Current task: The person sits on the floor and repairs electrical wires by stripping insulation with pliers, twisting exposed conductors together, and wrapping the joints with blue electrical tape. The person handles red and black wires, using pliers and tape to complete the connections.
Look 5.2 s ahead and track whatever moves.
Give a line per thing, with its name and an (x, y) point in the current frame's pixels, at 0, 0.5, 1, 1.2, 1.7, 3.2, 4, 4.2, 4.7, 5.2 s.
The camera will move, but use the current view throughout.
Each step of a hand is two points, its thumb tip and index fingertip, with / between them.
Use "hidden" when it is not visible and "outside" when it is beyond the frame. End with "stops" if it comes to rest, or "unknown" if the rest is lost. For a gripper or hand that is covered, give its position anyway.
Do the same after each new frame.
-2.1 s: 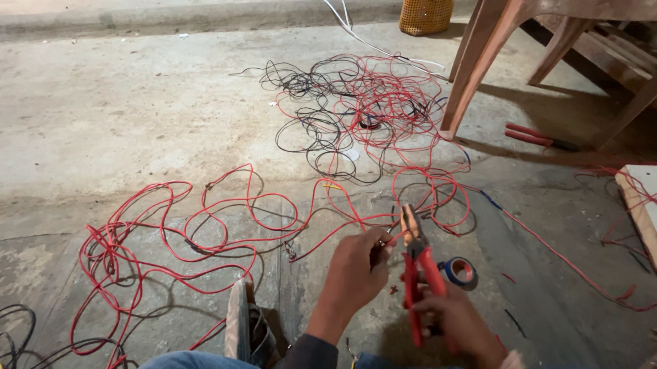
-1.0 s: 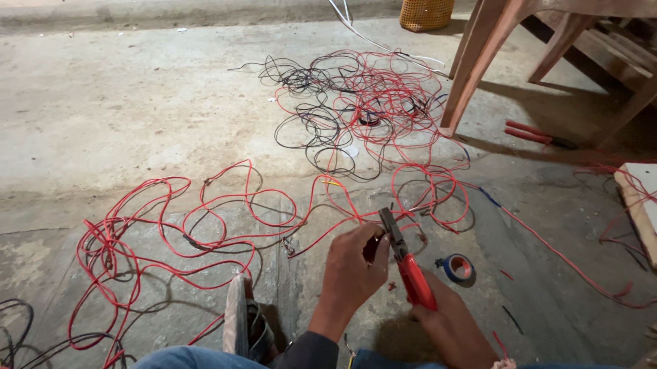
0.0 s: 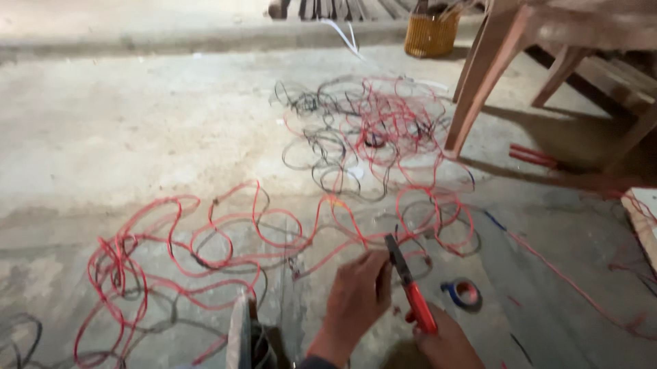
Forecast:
red-handled combination pliers: (410, 285) (416, 292) (408, 293) (408, 290) (411, 298) (435, 309) (438, 294) (449, 305) (466, 312) (466, 319)
red wire with stripped end: (388, 258) (384, 267) (382, 266) (382, 265) (384, 266) (396, 284) (383, 274) (387, 283) (404, 297) (403, 294)
left hand: (391, 264)/(388, 260) (391, 273)/(384, 267) (383, 273)/(379, 268) (383, 270)/(380, 265) (383, 279)/(384, 265) (431, 302)/(385, 298) (430, 287)/(374, 290) (441, 310)/(381, 302) (445, 300)/(403, 304) (450, 299)/(395, 301)
right hand: (418, 334)/(412, 318) (423, 345)/(413, 332) (415, 350)/(402, 311) (418, 350)/(404, 320) (425, 355)/(398, 318) outside/(414, 315) (460, 325)/(426, 312) (465, 361)/(436, 317) (453, 330)/(460, 317) (449, 326)/(448, 320)

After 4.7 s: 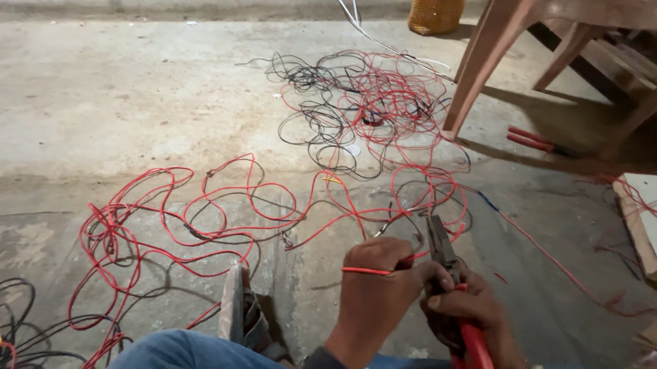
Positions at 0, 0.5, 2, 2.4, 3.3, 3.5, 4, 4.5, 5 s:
red-handled combination pliers: (456, 285) (455, 291) (402, 306) (437, 289) (416, 271) (411, 273) (419, 268) (421, 269) (424, 266)
red wire with stripped end: (398, 264) (396, 262) (321, 265) stops
long red wire: (339, 217) (339, 217) (339, 217) (372, 248) (386, 218) (388, 215) (406, 233) (409, 232) (413, 230)
left hand: (437, 271)/(395, 275) (443, 270)/(388, 271) (320, 237)/(324, 206) (369, 257)/(386, 241) (385, 222)/(382, 216) (384, 219)/(381, 217) (404, 242)/(401, 238) (404, 241)/(406, 235) (412, 237)/(409, 229)
right hand: (443, 302)/(450, 289) (438, 297)/(438, 292) (393, 311)/(407, 313) (423, 272)/(416, 280) (412, 310)/(397, 275) (407, 311)/(394, 275) (419, 307)/(410, 278) stops

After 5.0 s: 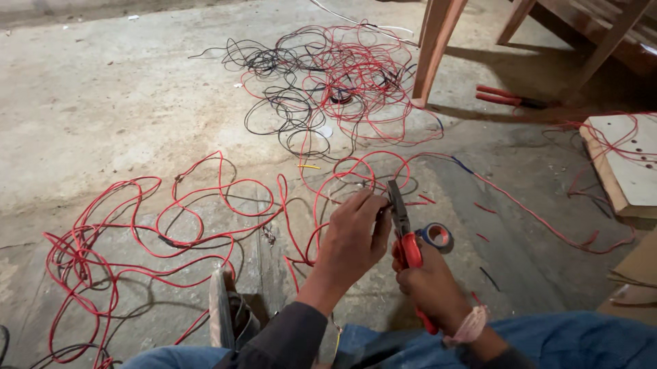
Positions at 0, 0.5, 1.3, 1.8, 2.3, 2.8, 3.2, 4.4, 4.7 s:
red-handled combination pliers: (408, 238) (406, 237) (407, 242) (407, 238) (414, 233) (428, 229) (401, 240) (432, 244) (431, 246)
long red wire: (387, 207) (385, 207) (390, 212) (386, 207) (384, 204) (383, 207) (341, 214) (392, 222) (391, 222)
left hand: (389, 212)/(385, 205) (388, 212)/(381, 215) (387, 214)/(386, 210) (390, 215)/(382, 210) (390, 212)/(385, 217) (385, 233)/(369, 232) (332, 178)/(339, 176) (421, 234)/(391, 237) (417, 230)/(389, 234)
right hand: (403, 277)/(394, 255) (406, 282)/(396, 248) (406, 286)/(389, 248) (406, 281)/(392, 254) (411, 279)/(404, 238) (420, 275)/(409, 249) (408, 279)/(396, 254) (422, 254)/(422, 246) (425, 246)/(422, 244)

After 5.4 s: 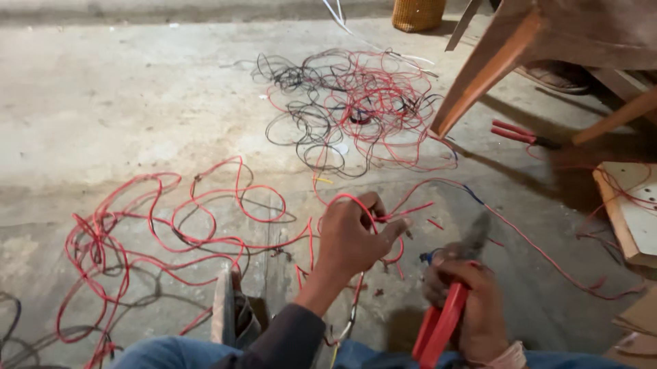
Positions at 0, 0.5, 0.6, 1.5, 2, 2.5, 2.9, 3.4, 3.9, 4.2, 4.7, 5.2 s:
red-handled combination pliers: (459, 282) (446, 272) (427, 275) (441, 267) (453, 261) (446, 271) (447, 270) (443, 270) (423, 280) (409, 291) (415, 300) (415, 300)
long red wire: (378, 218) (382, 220) (387, 219) (397, 244) (403, 248) (400, 246) (400, 243) (397, 231) (346, 193) (362, 207) (431, 241) hidden
left hand: (404, 224)/(371, 222) (395, 221)/(394, 215) (390, 222)/(393, 214) (420, 269)/(392, 262) (436, 261)/(398, 267) (435, 258)/(382, 262) (434, 253)/(388, 256) (432, 239)/(371, 243) (358, 208)/(347, 197) (370, 213)/(372, 203) (432, 254)/(424, 241) outside/(302, 357)
right hand: (443, 266)/(447, 264) (434, 289)/(426, 284) (421, 305)/(407, 290) (422, 310)/(414, 276) (431, 290)/(434, 272) (430, 275)/(431, 270) (441, 262)/(425, 264) (487, 255)/(468, 271) (416, 283)/(432, 278) (408, 295)/(420, 276) (448, 242)/(436, 240) (451, 225)/(440, 226)

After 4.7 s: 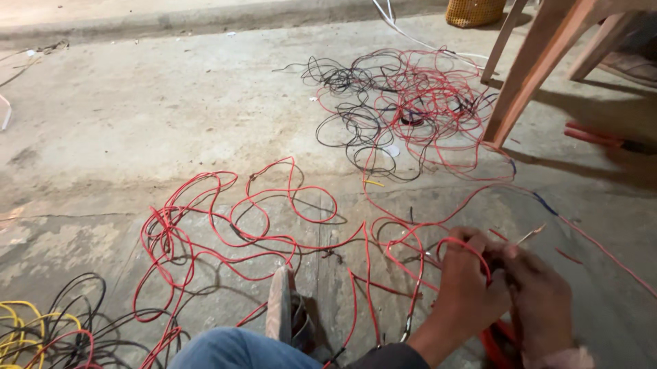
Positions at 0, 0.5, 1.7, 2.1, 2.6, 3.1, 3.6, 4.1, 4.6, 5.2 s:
red wire with stripped end: (361, 279) (361, 279) (379, 287) (378, 298) (421, 229) (446, 271) (447, 270) (450, 279) (445, 271) (446, 279)
long red wire: (498, 254) hidden (473, 263) (471, 258) (476, 262) (460, 275) (461, 273) (462, 279) (461, 275) (467, 283)
left hand: (502, 270)/(493, 254) outside/(355, 365) (384, 304)/(379, 298) (391, 318)/(380, 314) (407, 239)/(412, 233) (443, 271)/(446, 264) (445, 270)/(450, 267) (451, 283)/(447, 277) (442, 281)/(445, 270) (432, 284)/(438, 270)
right hand: (516, 256)/(501, 253) (519, 237)/(506, 238) (473, 260)/(472, 263) (471, 260)/(469, 262) (476, 261)/(472, 257) (458, 273)/(451, 276) (462, 264)/(454, 276) (460, 272)/(451, 284) (457, 268)/(459, 279) (460, 285)/(453, 279)

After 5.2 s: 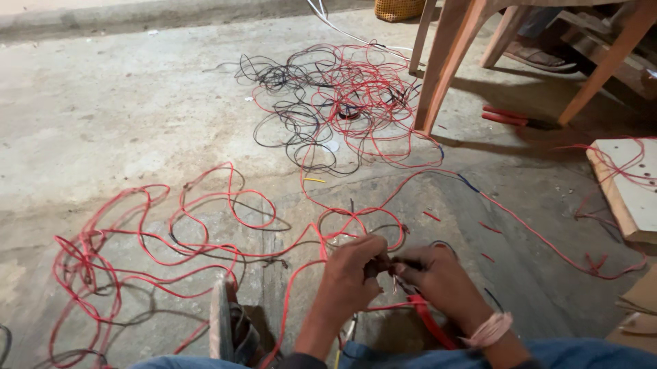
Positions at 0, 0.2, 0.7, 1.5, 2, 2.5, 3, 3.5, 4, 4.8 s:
red wire with stripped end: (382, 266) (383, 261) (382, 265) (379, 260) (376, 259) (382, 266) (375, 253) (377, 258) (372, 254) (370, 251)
left hand: (371, 273)/(374, 259) (371, 272)/(384, 262) (376, 272)/(386, 265) (379, 265)/(376, 259) (383, 263)/(379, 262) (383, 271)/(384, 267) (383, 257)/(371, 260) (382, 264)/(376, 261) (379, 257)/(372, 255) (376, 254)/(370, 255)
right hand: (398, 269)/(392, 265) (405, 273)/(396, 278) (403, 269)/(401, 268) (405, 274)/(399, 263) (396, 284)/(395, 266) (405, 266)/(401, 279) (398, 267)/(408, 246) (406, 273)/(401, 261) (396, 272)/(395, 255) (411, 258)/(407, 249)

